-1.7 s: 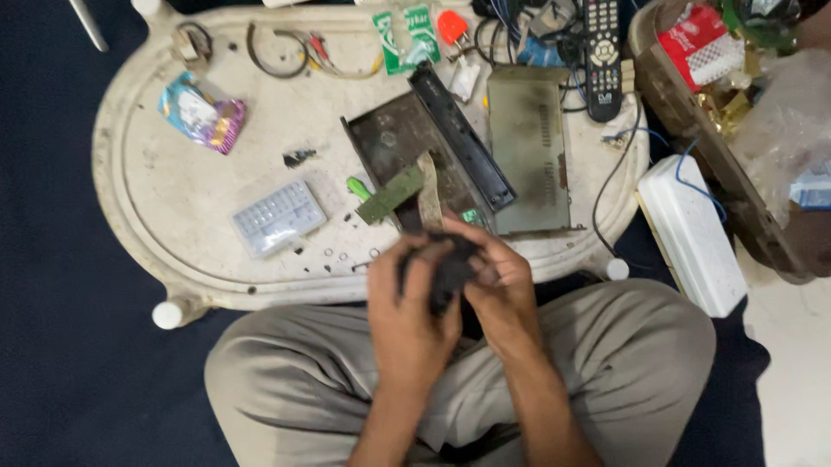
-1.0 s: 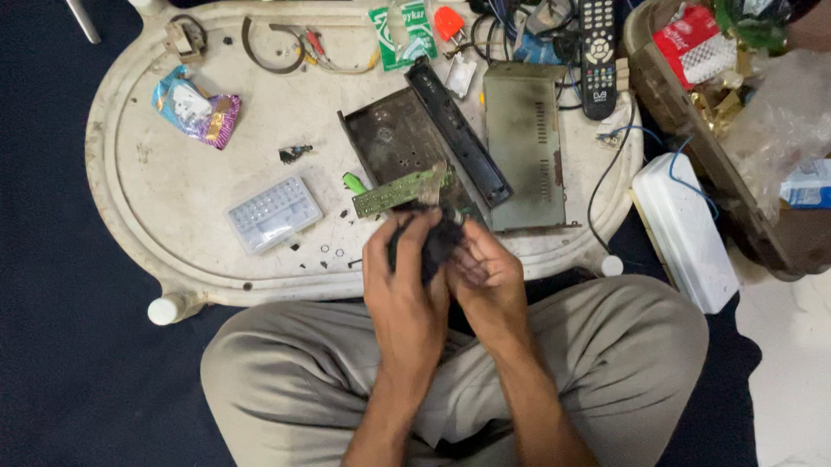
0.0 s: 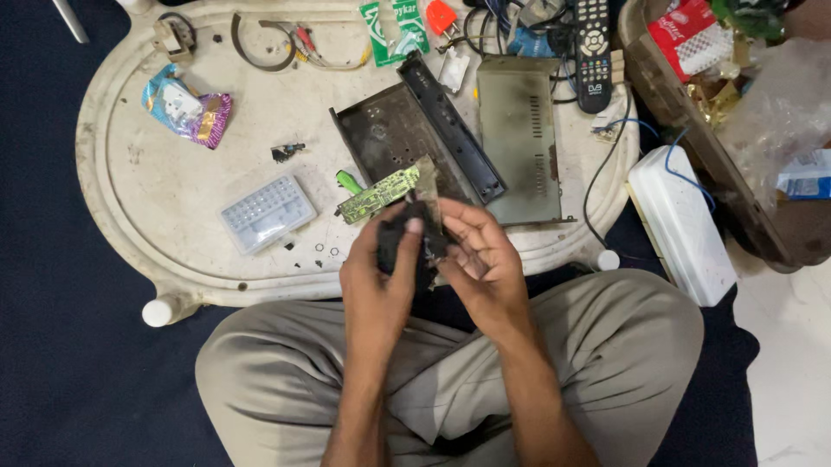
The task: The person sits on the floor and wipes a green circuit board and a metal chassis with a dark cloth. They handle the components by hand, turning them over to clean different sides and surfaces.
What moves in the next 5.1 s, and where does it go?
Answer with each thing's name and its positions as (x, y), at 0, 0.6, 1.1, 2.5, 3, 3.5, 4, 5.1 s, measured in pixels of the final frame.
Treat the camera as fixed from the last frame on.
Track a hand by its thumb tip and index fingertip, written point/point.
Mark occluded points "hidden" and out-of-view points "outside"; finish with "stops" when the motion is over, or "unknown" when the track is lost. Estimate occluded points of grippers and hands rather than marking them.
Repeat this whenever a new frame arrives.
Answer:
dark cloth: (410, 244) (404, 254) (408, 259) (361, 242) (366, 259) (401, 262) (402, 296) (307, 231)
narrow green and brown display board with ribbon cable: (382, 193) (381, 199) (390, 194) (402, 192) (403, 197) (383, 207) (370, 233) (462, 251)
square green and dusty brown circuit board: (462, 226) (461, 228) (462, 224) (451, 226) (454, 242) (440, 229) stops
left hand: (410, 229)/(401, 213) (424, 228)/(419, 226) (429, 233)/(411, 213) (367, 240)/(348, 228) (329, 224)/(330, 213) (419, 253)/(390, 242) (421, 274)/(414, 259) (267, 249)/(260, 225)
right hand: (436, 260)/(443, 205) (456, 229)/(455, 207) (450, 225)/(456, 221) (430, 248)/(428, 226) (459, 215)/(441, 211) (470, 202)/(430, 204) (402, 242)/(399, 193) (447, 202)/(443, 196)

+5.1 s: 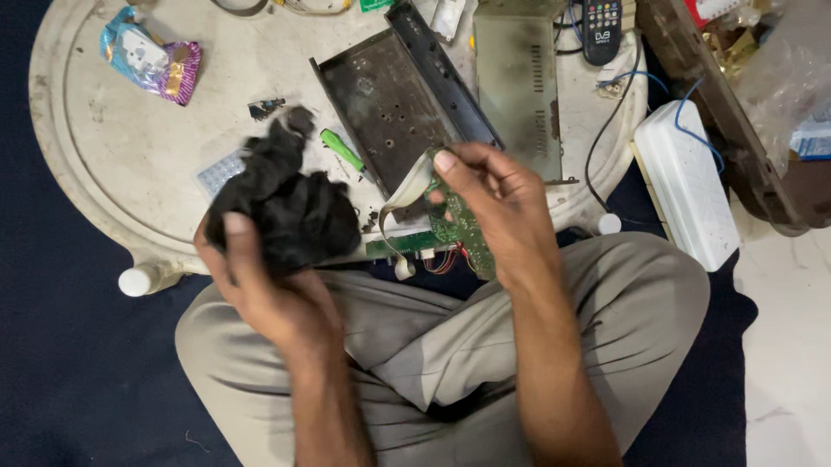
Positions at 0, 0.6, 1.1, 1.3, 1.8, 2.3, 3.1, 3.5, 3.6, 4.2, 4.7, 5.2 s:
dark cloth: (286, 201) (299, 216) (458, 238) (447, 235) (429, 249) (400, 227) (433, 240) (449, 215) (444, 224) (378, 251) (460, 215) (370, 220)
narrow green and brown display board with ribbon cable: (461, 221) (457, 224) (475, 190) (487, 193) (476, 200) (451, 179) (453, 169) (454, 159) (470, 166) (474, 182) (471, 163) (457, 195)
left hand: (240, 224)/(231, 195) (287, 239)/(279, 216) (476, 261)/(446, 240) (464, 262)/(444, 262) (457, 255)/(443, 239) (406, 264)/(403, 229) (437, 254)/(439, 188) (435, 244)/(436, 183) (456, 250)/(458, 192) (361, 257)/(350, 230) (450, 255)/(448, 200) (388, 228)/(386, 207)
right hand: (445, 165)/(440, 159) (464, 163)/(449, 167) (503, 138)/(454, 126) (522, 135)/(475, 116) (490, 146)/(491, 133) (476, 154)/(481, 115) (464, 164)/(482, 131) (489, 163)/(492, 124) (476, 159)/(492, 131) (509, 158)/(517, 128) (493, 166)/(496, 137) (482, 173)/(477, 128)

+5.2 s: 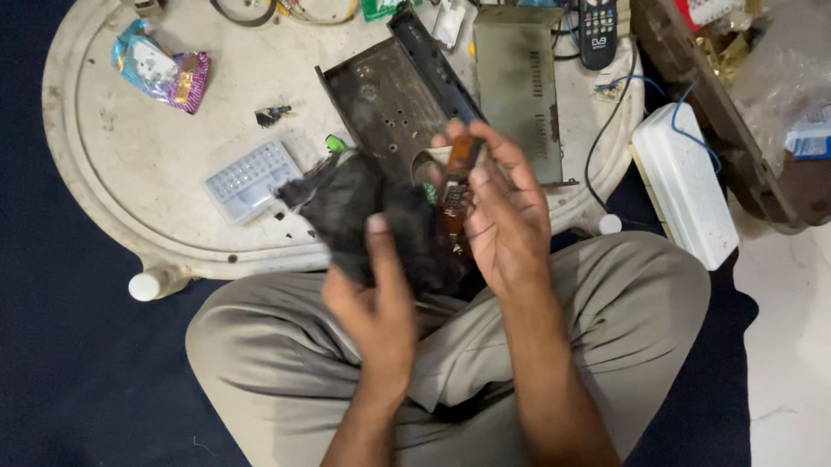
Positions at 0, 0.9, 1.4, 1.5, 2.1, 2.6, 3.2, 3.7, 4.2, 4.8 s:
dark cloth: (370, 218) (391, 212) (437, 199) (440, 200) (406, 238) (398, 243) (448, 241) (404, 231) (391, 243) (330, 244)
narrow green and brown display board with ribbon cable: (456, 192) (446, 181) (452, 187) (454, 188) (461, 195) (469, 173) (482, 159) (465, 148) (416, 170) (457, 150)
left hand: (388, 226)/(386, 205) (418, 228)/(409, 218) (454, 243)/(442, 192) (448, 243)/(442, 197) (362, 209)/(397, 188) (410, 225)/(399, 209) (430, 283)/(441, 236) (404, 240)/(400, 198) (366, 206)/(373, 192) (268, 221)/(294, 209)
right hand: (480, 170)/(474, 126) (474, 177)/(465, 135) (455, 192)/(450, 144) (452, 191)/(454, 141) (488, 169)/(488, 117) (495, 146)/(513, 103) (507, 140)/(527, 112) (489, 155)/(513, 106) (436, 192)/(451, 157) (466, 159)/(452, 139)

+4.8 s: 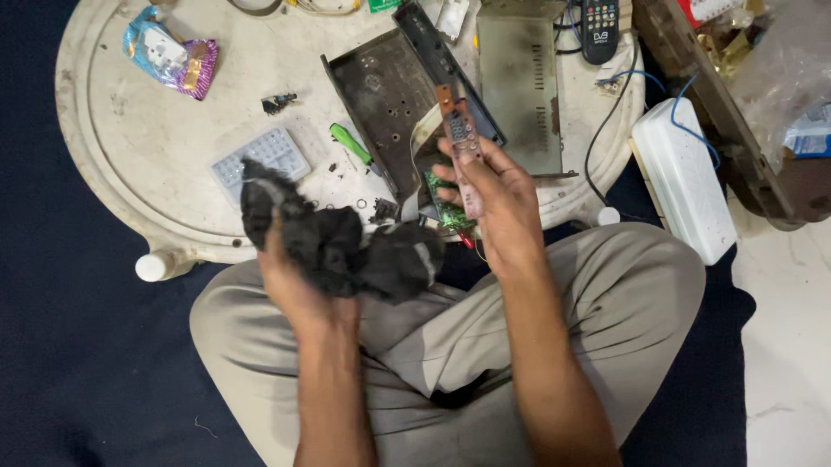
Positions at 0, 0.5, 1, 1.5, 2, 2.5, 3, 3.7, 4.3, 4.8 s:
dark cloth: (335, 240) (426, 157) (433, 167) (507, 155) (654, 120) (605, 115) stops
narrow green and brown display board with ribbon cable: (460, 149) (458, 149) (457, 149) (456, 148) (456, 148) (456, 148) (455, 158) (442, 139) (380, 173) (374, 178)
left hand: (275, 210)/(300, 199) (431, 187)/(415, 154) (419, 193)/(411, 152) (509, 188)/(484, 145) (615, 170)/(628, 134) (524, 192)/(535, 158) (420, 199)/(400, 172) (421, 185)/(388, 147) (390, 175)/(380, 186) (374, 175)/(369, 189)
right hand: (467, 155)/(454, 137) (474, 187)/(449, 162) (450, 157)/(463, 156) (509, 160)/(523, 145) (667, 137)/(744, 99) (556, 164)/(558, 129) (463, 197)/(473, 159) (448, 189)/(436, 153) (434, 210)/(436, 158) (443, 225)/(461, 171)

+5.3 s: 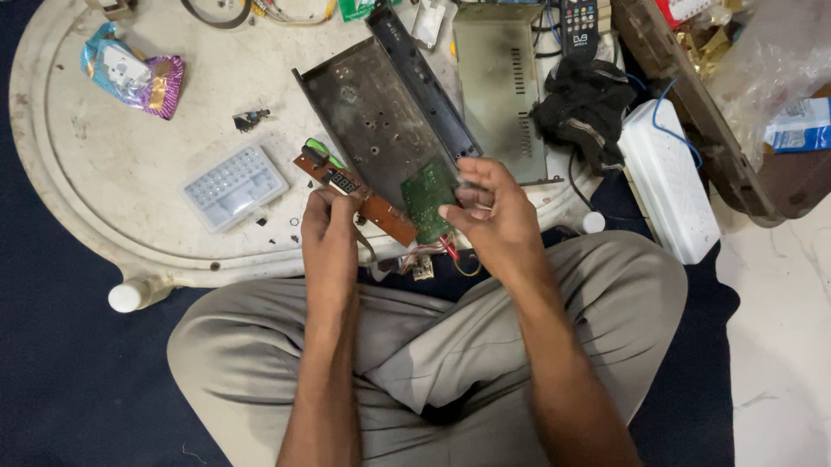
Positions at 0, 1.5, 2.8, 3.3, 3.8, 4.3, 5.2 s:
narrow green and brown display board with ribbon cable: (355, 196) (362, 124) (332, 99) (323, 53) (347, 53) (345, 66) (346, 62)
square green and dusty brown circuit board: (432, 201) (459, 119) (482, 114) (460, 169) (450, 153) (416, 136) (444, 132)
bright green main circuit board: (400, 265) (406, 212) (385, 163) hidden hidden hidden hidden
left hand: (350, 191)/(352, 205) (372, 159)/(335, 106) (334, 139)/(313, 98) (371, 138)/(356, 94) (377, 125)/(361, 100) (389, 144)/(382, 120) (376, 126)/(364, 102)
right hand: (445, 211)/(462, 164) (496, 156)/(495, 123) (469, 162)/(495, 110) (462, 155)/(462, 143) (447, 152)/(445, 131) (471, 138)/(448, 137) (479, 145)/(469, 132)

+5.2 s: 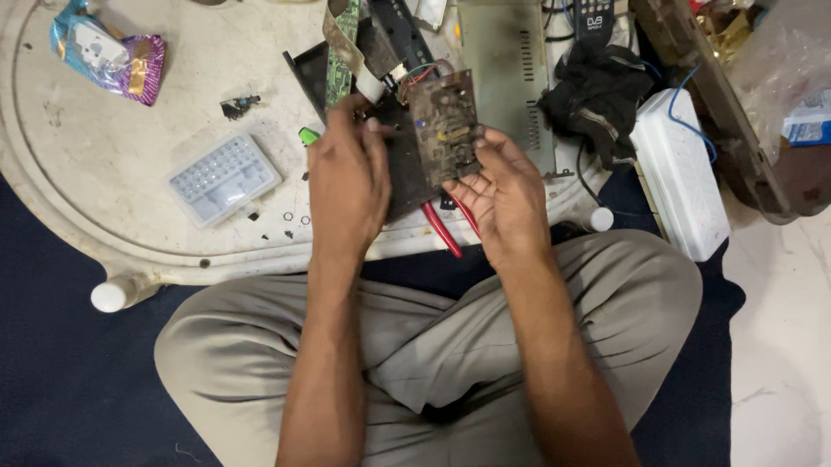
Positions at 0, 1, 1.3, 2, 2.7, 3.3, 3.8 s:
narrow green and brown display board with ribbon cable: (341, 52) (338, 35) (338, 35) outside (229, 43) (191, 152) (204, 151)
square green and dusty brown circuit board: (445, 127) (402, 167) (395, 168) (408, 162) (499, 204) (472, 226) (467, 224)
bright green main circuit board: hidden (358, 87) (358, 87) (337, 30) (351, 125) (309, 187) (314, 185)
dark metal chassis tray: (377, 119) (377, 119) (371, 118) (356, 76) (418, 134) (384, 174) (387, 182)
left hand: (373, 121)/(361, 95) (378, 184)/(353, 157) (376, 188)/(344, 184) (379, 185)/(363, 164) (464, 263)/(410, 260) (483, 257)/(454, 197) (473, 248)/(439, 195)
right hand: (482, 141)/(471, 127) (435, 159)/(434, 152) (428, 169)/(432, 160) (456, 155)/(450, 140) (552, 171)/(536, 166) (608, 199)/(492, 179) (590, 184)/(502, 161)

